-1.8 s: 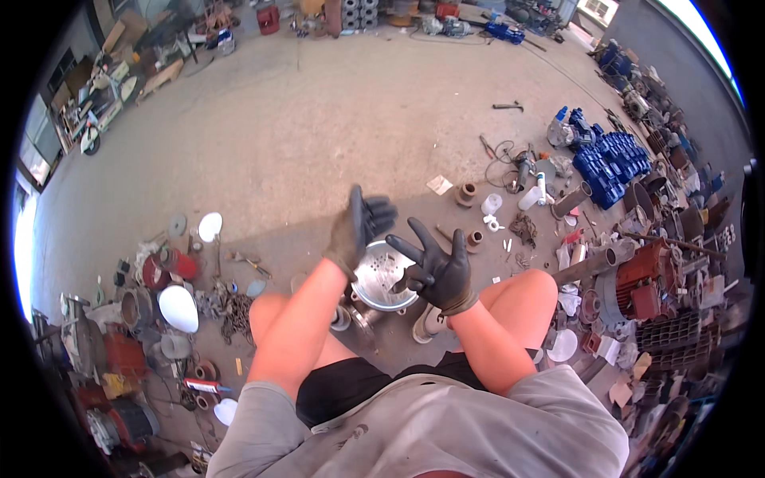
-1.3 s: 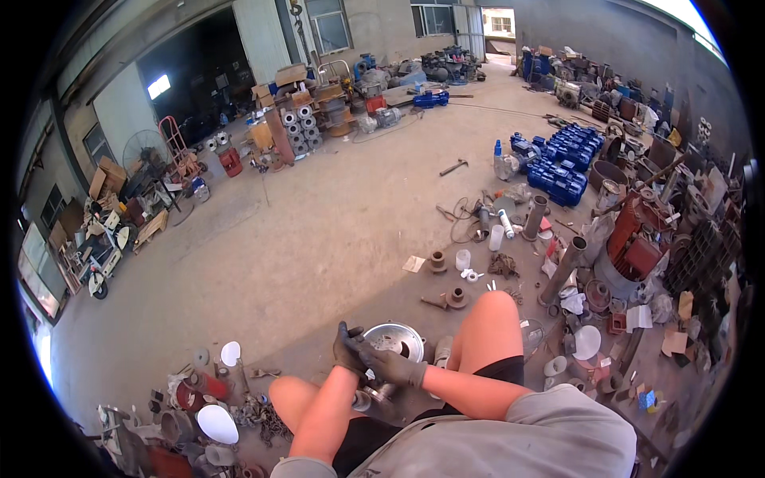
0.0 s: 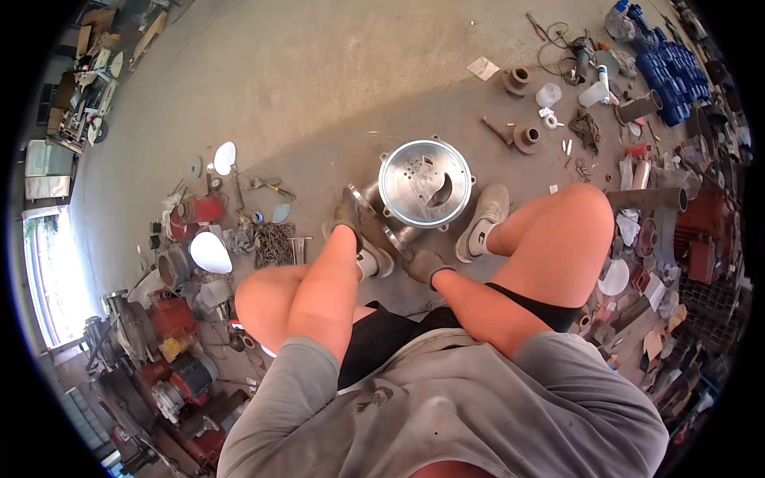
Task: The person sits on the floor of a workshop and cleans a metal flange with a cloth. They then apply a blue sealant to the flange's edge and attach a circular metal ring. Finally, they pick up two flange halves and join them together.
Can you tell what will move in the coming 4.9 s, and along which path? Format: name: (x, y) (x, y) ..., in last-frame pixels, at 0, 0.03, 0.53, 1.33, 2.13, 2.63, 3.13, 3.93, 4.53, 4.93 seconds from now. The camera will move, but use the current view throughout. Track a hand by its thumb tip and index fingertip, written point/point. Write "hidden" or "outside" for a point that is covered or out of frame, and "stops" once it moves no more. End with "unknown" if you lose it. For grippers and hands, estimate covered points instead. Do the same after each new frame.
steel pump cover with two flanged pipes: (418, 191) (418, 192) (421, 194) (421, 199) (474, 128) (470, 118) (451, 159) (604, 24) hidden hidden
left hand: (346, 186)/(356, 200) (344, 191)/(354, 204) (338, 179)/(350, 180) (335, 181)/(352, 192) (424, 71)/(409, 89) (416, 58)/(407, 81) (394, 113)/(400, 139) outside unknown
right hand: (398, 256)/(412, 246) (393, 256)/(406, 244) (400, 266)/(417, 259) (403, 265)/(409, 261) (517, 100)/(525, 107) (510, 73)/(516, 95) (516, 157)/(514, 172) (693, 45)/(677, 69) unknown

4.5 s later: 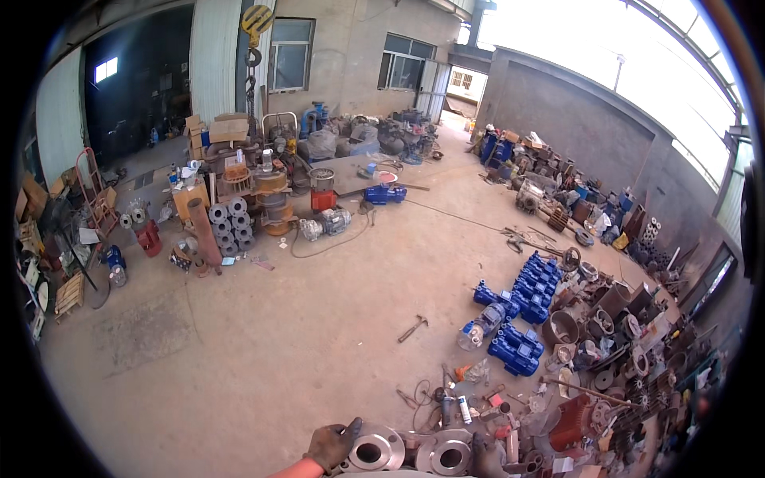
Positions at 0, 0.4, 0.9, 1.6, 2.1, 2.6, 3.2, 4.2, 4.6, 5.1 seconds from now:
steel pump cover with two flanged pipes: (410, 451) (376, 359) (383, 254) (379, 179) (368, 154) (353, 141) (339, 138) (333, 154) stops
left hand: (359, 421)/(354, 439) (338, 322)/(329, 344) (353, 232)/(348, 247) (360, 166)/(356, 176) (347, 151)/(348, 159) (335, 139)/(337, 146) (325, 139)/(329, 144) (322, 155)/(327, 158) stops
right hand: (471, 443)/(472, 437) (427, 357)/(428, 357) (425, 254)/(423, 265) (409, 178)/(405, 190) (386, 147)/(386, 155) (367, 134)/(368, 141) (348, 132)/(350, 136) (345, 149)/(346, 151) (344, 149)/(347, 152) (342, 146)/(338, 148)

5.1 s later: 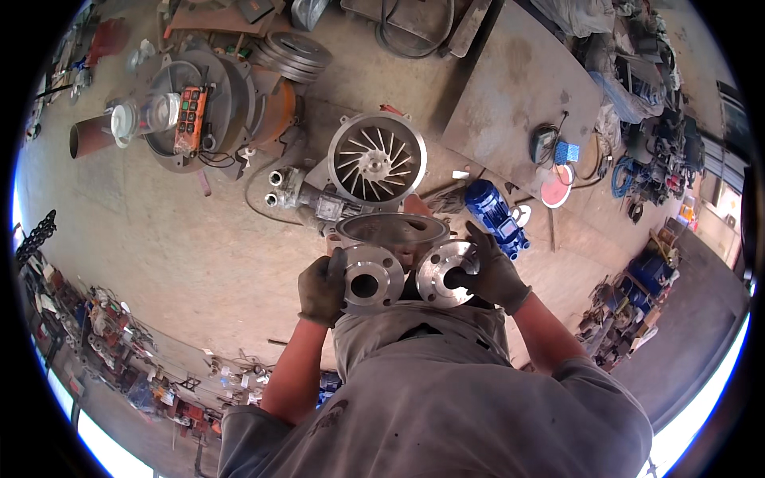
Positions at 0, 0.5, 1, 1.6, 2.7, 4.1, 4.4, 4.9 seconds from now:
steel pump cover with two flanged pipes: (399, 255) (407, 256) (429, 254) (403, 208) (364, 181) (379, 172) (387, 166) (387, 161)
left hand: (341, 251)/(340, 274) (315, 228)/(327, 232) (358, 201)/(368, 209) (333, 211)/(343, 211) (316, 180)/(321, 182) (318, 164)/(315, 164) (320, 161)/(321, 164) (321, 157)/(324, 161)
right hand: (454, 277)/(464, 234) (456, 273)/(449, 256) (462, 264)/(460, 246) (453, 185)/(443, 174) (426, 126)/(419, 132) (443, 110)/(446, 103) (437, 119)/(443, 115) (441, 116)/(447, 113)

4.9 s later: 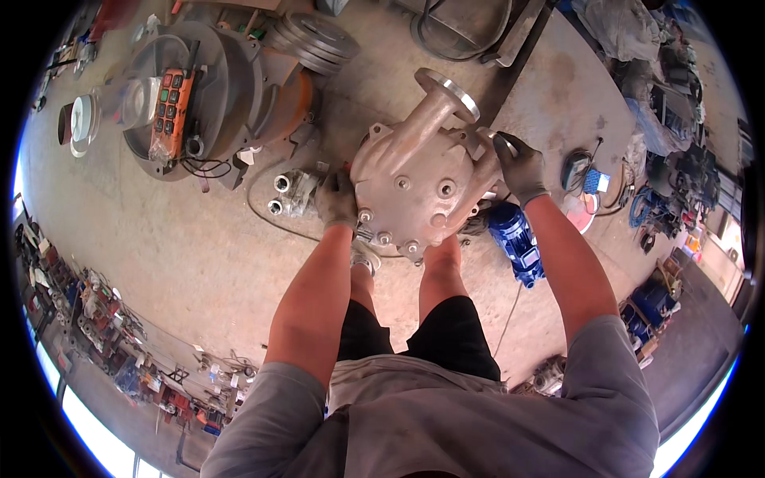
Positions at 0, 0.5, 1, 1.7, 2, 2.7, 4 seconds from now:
steel pump cover with two flanged pipes: (417, 179) (406, 171) (402, 171) (388, 160) (384, 161) (388, 163) (378, 155)
left hand: (340, 171)/(342, 174) (334, 167)/(338, 174) (331, 168)/(335, 170) (325, 158)/(328, 156) (320, 159)/(323, 156) (331, 162)/(333, 160) (316, 156)/(318, 153)
right hand: (496, 139)/(501, 135) (491, 135)/(499, 134) (489, 136)/(498, 137) (494, 135)/(501, 131) (492, 137)/(498, 137) (491, 136)/(500, 135) (521, 123)/(509, 126)

